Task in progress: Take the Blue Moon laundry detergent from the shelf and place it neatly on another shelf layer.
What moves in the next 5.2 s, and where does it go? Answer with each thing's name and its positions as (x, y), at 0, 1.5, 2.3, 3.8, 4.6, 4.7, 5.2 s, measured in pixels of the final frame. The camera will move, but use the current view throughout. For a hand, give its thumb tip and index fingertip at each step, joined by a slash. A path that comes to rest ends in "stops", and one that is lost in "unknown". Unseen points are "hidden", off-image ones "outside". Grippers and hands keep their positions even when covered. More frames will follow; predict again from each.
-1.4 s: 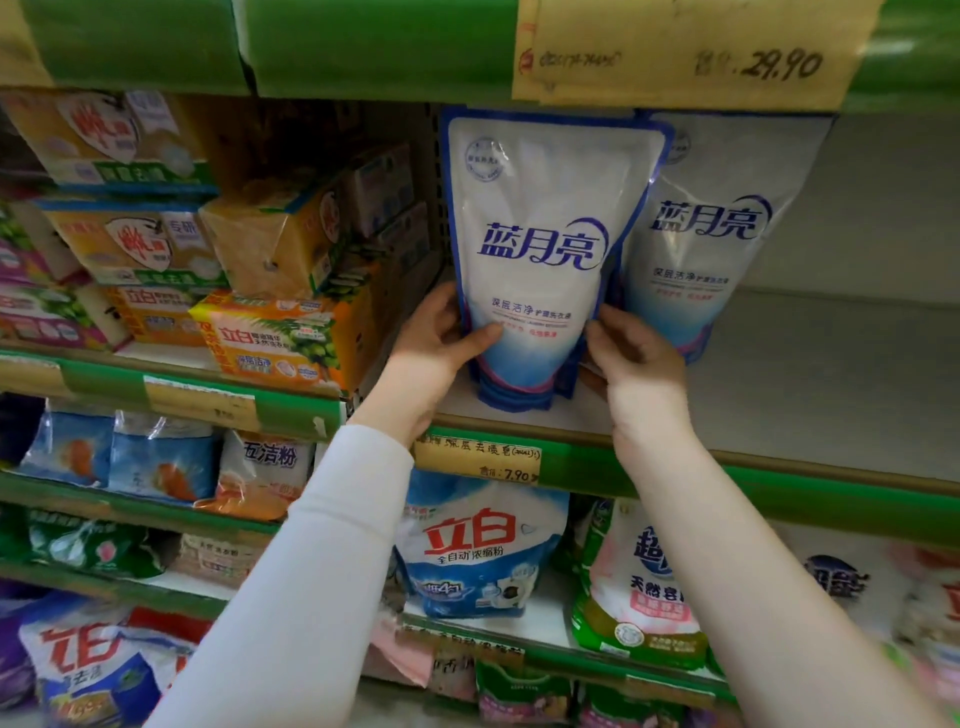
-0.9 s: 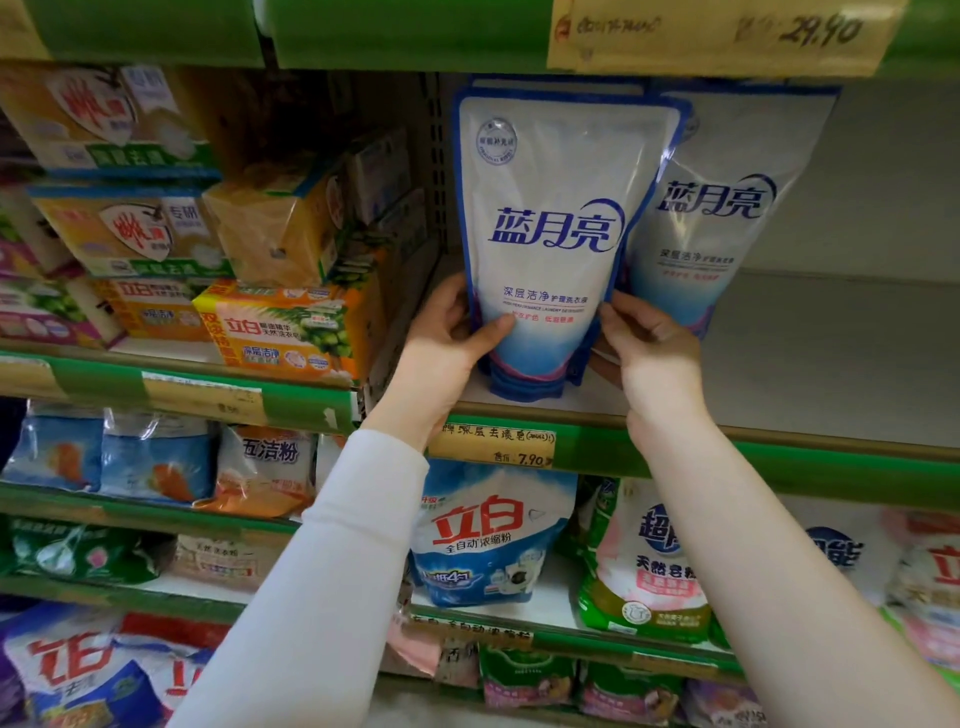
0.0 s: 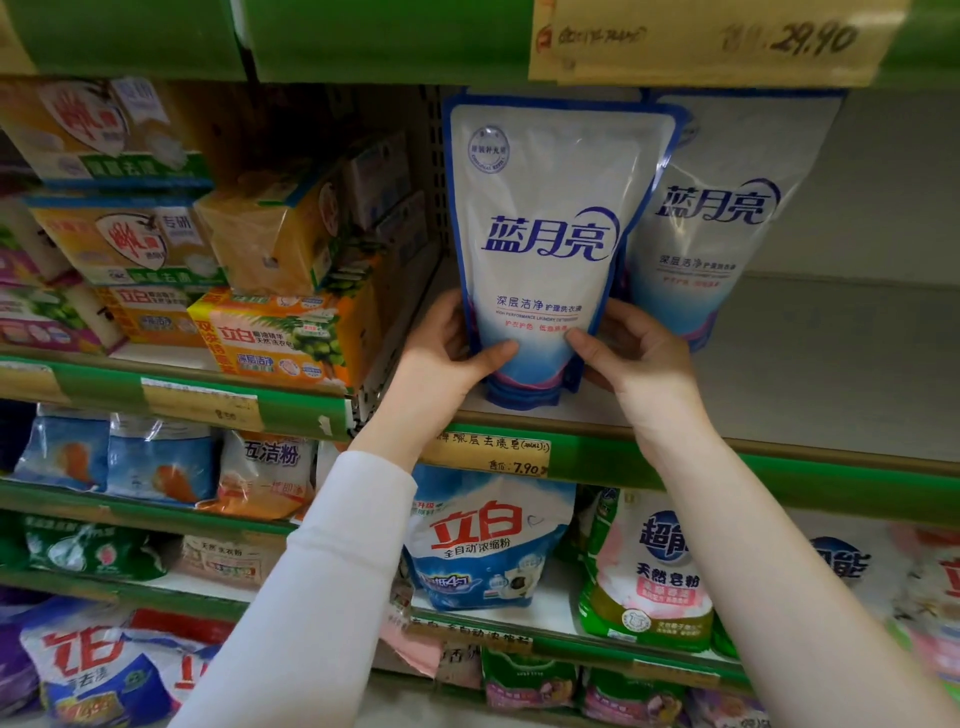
left hand: (517, 344)/(493, 292) outside unknown

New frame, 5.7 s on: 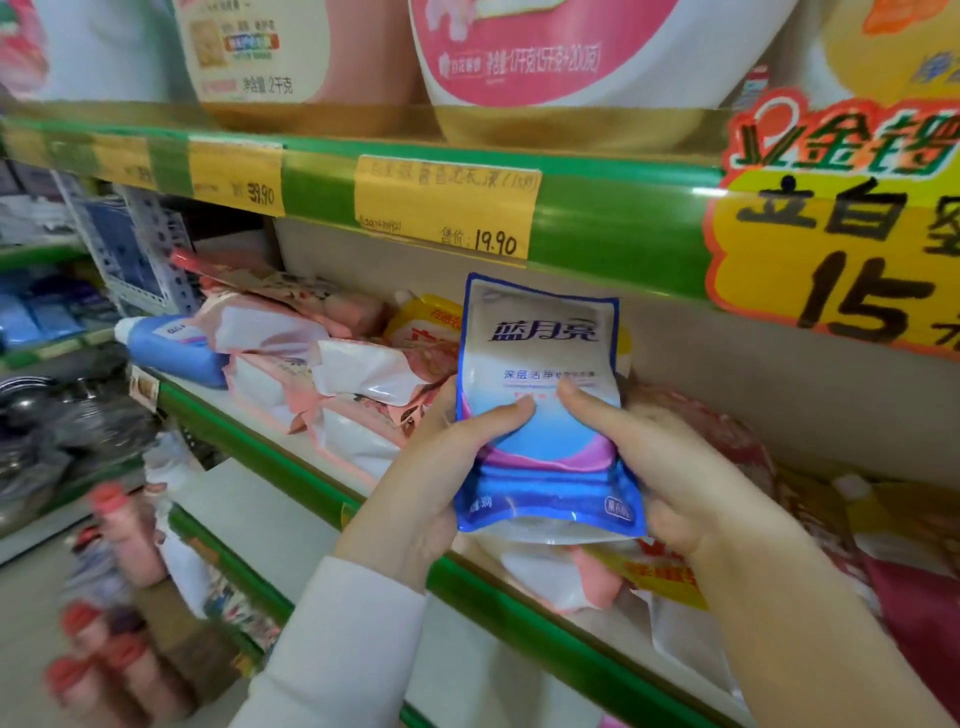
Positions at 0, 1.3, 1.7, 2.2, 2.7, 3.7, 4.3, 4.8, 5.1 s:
white and blue Blue Moon detergent pouch: (543, 405) outside hidden hidden hidden hidden hidden hidden hidden
left hand: (539, 412)/(529, 368) outside unknown
right hand: (549, 385)/(528, 375) outside unknown

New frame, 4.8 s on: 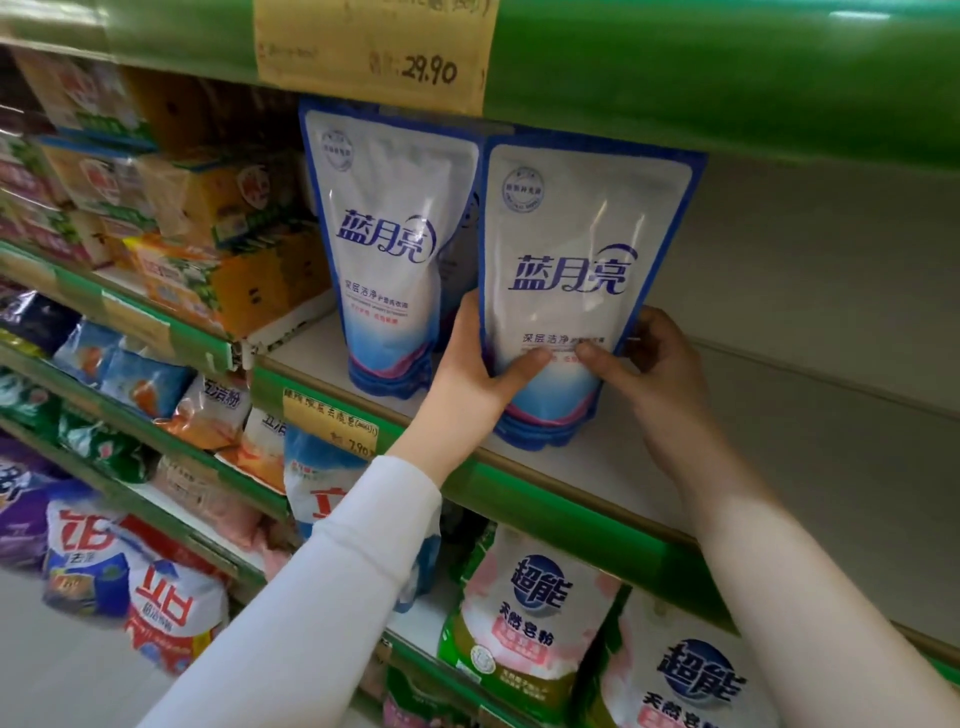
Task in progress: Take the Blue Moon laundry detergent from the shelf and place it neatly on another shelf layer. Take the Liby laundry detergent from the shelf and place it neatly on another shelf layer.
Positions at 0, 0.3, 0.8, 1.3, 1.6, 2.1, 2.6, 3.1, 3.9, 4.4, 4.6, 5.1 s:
left hand: (548, 352)/(517, 287) (529, 373)/(488, 318) (521, 350)/(505, 308) (513, 356)/(502, 310) (511, 359)/(497, 316) (439, 388)/(432, 347) outside outside unknown
right hand: (575, 346)/(602, 309) (577, 365)/(599, 331) (571, 360)/(616, 335) (564, 366)/(611, 344) (564, 365)/(610, 341) (587, 399)/(693, 380) outside unknown

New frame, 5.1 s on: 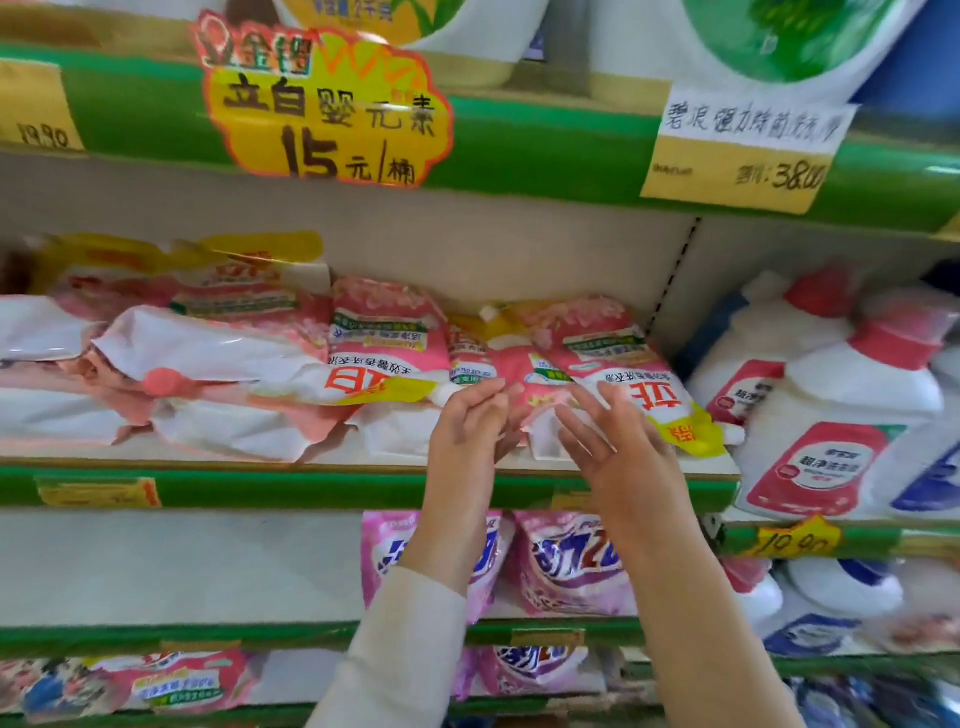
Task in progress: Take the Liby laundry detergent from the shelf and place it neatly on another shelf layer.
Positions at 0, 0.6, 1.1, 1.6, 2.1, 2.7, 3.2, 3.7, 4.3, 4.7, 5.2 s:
pink, white and yellow Liby detergent pouch: (622, 368) (622, 368) (622, 368) (619, 374) (606, 381) (599, 427) (603, 432) (611, 452) (536, 576) outside hidden
left hand: (502, 390)/(509, 376) (359, 346)/(361, 335) (450, 330)/(441, 307) (595, 355)/(599, 375) (582, 352)/(578, 355) (563, 386)/(566, 382) (575, 398)/(570, 372) (601, 441)/(598, 401) (519, 706)/(442, 619) unknown
right hand: (609, 388)/(588, 380) (458, 317)/(442, 321) (566, 307)/(559, 318) (662, 351)/(664, 374) (635, 346)/(642, 367) (611, 332)/(612, 372) (632, 344)/(628, 366) (643, 341)/(644, 345) (519, 414)/(511, 415) unknown

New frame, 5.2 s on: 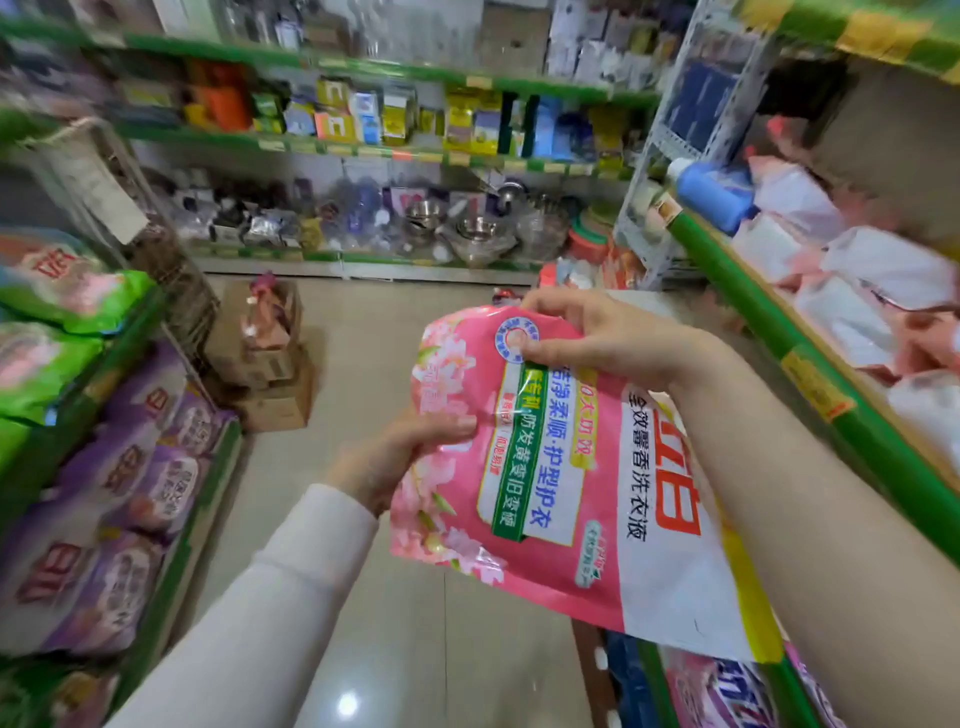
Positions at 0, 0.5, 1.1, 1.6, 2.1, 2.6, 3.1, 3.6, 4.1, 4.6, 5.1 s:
pink, white and yellow Liby detergent pouch: (578, 473) (445, 397) (186, 411) (43, 371) outside outside outside outside outside outside outside
left hand: (483, 452)/(516, 422) (408, 385)/(411, 347) (119, 396)/(126, 359) outside/(1, 402) outside outside outside outside outside outside unknown
right hand: (514, 352)/(511, 338) (411, 311)/(400, 283) (292, 438)/(233, 424) (210, 291)/(174, 309) outside outside outside outside outside outside outside

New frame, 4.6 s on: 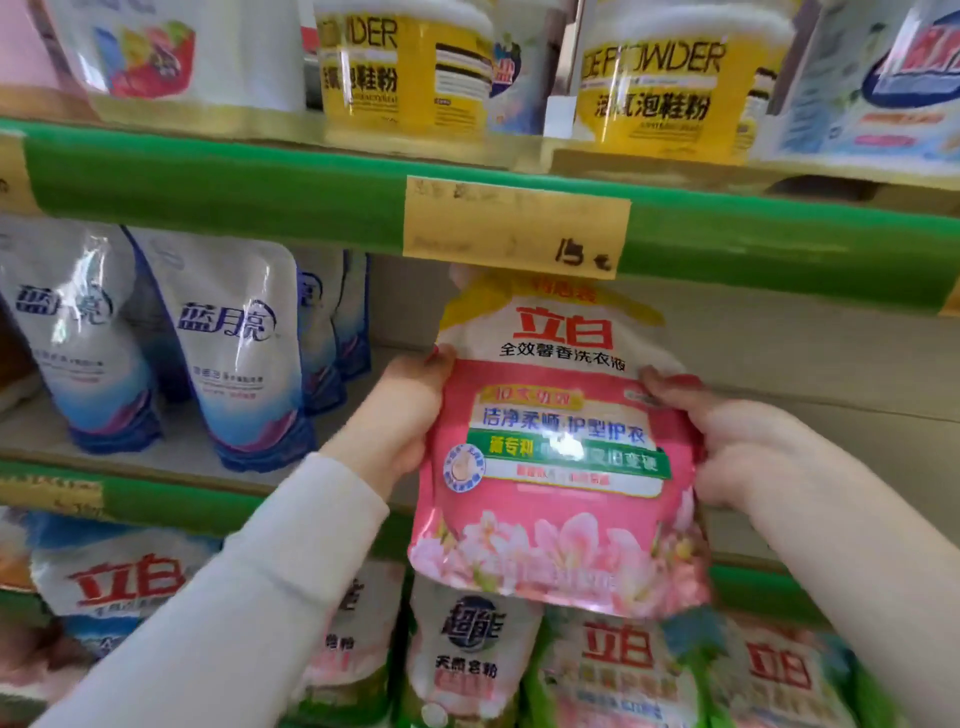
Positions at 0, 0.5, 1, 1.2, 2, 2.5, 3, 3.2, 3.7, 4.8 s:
pink, white and yellow Liby detergent pouch: (561, 428) (527, 329) (517, 302) (519, 298) (521, 296) (518, 316) (506, 309) (506, 309) hidden hidden
left hand: (454, 345)/(471, 368) (452, 270)/(467, 290) (441, 247)/(464, 254) (446, 247)/(468, 250) (465, 273)/(479, 273) (460, 294)/(434, 311) (512, 370)/(489, 376) (596, 467)/(602, 472) outside unknown
right hand: (617, 368)/(616, 388) (573, 285)/(577, 303) (576, 272)/(562, 289) (578, 272)/(563, 288) (549, 314)/(556, 304) (548, 317)/(602, 333) (620, 369)/(659, 384) (635, 497)/(669, 489) outside unknown

